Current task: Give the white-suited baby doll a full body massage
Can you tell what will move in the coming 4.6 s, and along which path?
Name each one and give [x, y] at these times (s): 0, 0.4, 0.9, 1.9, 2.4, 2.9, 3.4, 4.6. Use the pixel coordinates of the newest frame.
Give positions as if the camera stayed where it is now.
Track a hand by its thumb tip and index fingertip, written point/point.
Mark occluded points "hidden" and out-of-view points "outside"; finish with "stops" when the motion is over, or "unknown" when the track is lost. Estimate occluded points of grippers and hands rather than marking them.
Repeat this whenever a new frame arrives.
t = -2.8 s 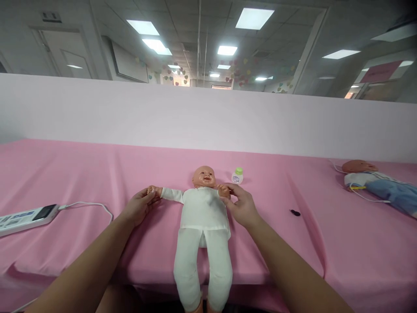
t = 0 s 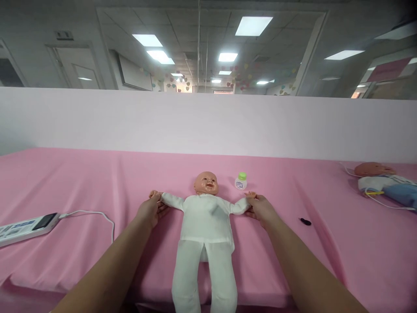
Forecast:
left hand: [164, 194]/[164, 196] [177, 191]/[175, 190] [197, 217]/[199, 208] [171, 191]/[170, 189] [191, 214]/[199, 206] [167, 192]/[167, 193] stops
right hand: [246, 197]/[248, 194] [239, 195]/[245, 181] [222, 222]/[209, 219] [240, 194]/[252, 181] [221, 219]/[209, 217] [243, 191]/[247, 186] [243, 193]/[248, 186] [246, 196]/[245, 194]

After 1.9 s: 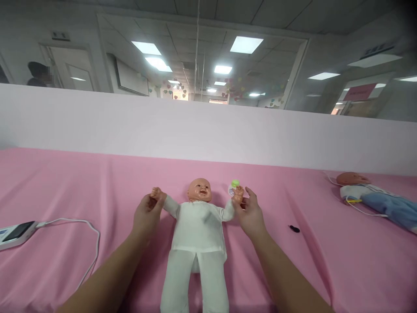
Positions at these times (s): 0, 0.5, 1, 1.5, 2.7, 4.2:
left hand: [165, 198]/[163, 196] [184, 222]/[192, 213] [160, 199]/[160, 200] [162, 198]/[161, 200] [160, 200]/[159, 203] [162, 199]/[161, 199]
right hand: [233, 201]/[245, 189] [214, 228]/[202, 225] [236, 199]/[240, 194] [236, 200]/[241, 193] [239, 204]/[238, 202] [236, 202]/[238, 201]

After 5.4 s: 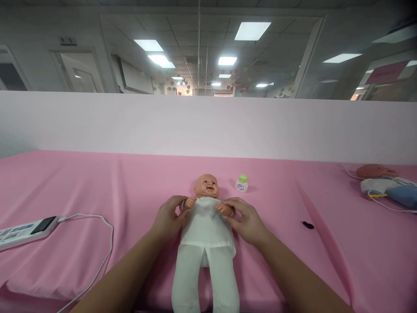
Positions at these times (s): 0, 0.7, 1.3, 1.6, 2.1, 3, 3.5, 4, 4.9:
left hand: [188, 209]/[190, 201] [169, 195]/[168, 195] [194, 217]/[199, 210] [191, 213]/[192, 206] [164, 199]/[160, 196] [158, 250]/[166, 237] outside outside/[165, 312] [171, 298]/[174, 263]

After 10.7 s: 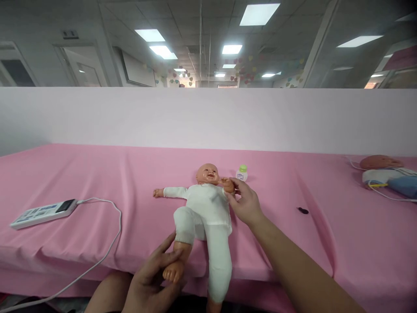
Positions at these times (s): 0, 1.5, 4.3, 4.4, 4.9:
left hand: [181, 275]/[178, 252] [179, 275]/[177, 249] [147, 297]/[155, 291] [152, 273]/[159, 264] [166, 198]/[160, 186]
right hand: [228, 193]/[228, 180] [226, 194]/[224, 183] [265, 212]/[269, 210] [263, 265]/[264, 269] outside/[235, 278]

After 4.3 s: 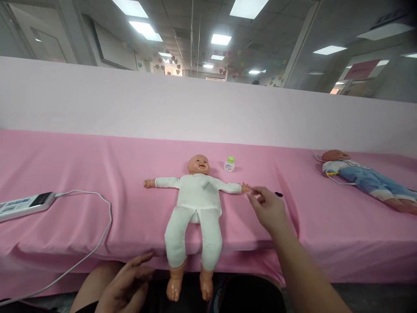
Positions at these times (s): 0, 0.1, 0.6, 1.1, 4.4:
left hand: [146, 275]/[153, 270] [150, 254]/[155, 246] [157, 188]/[150, 177] [160, 176]/[153, 167] [176, 176]/[177, 173]
right hand: [249, 196]/[252, 195] [248, 237]/[248, 241] [207, 284]/[224, 252] [225, 280]/[235, 258] unknown

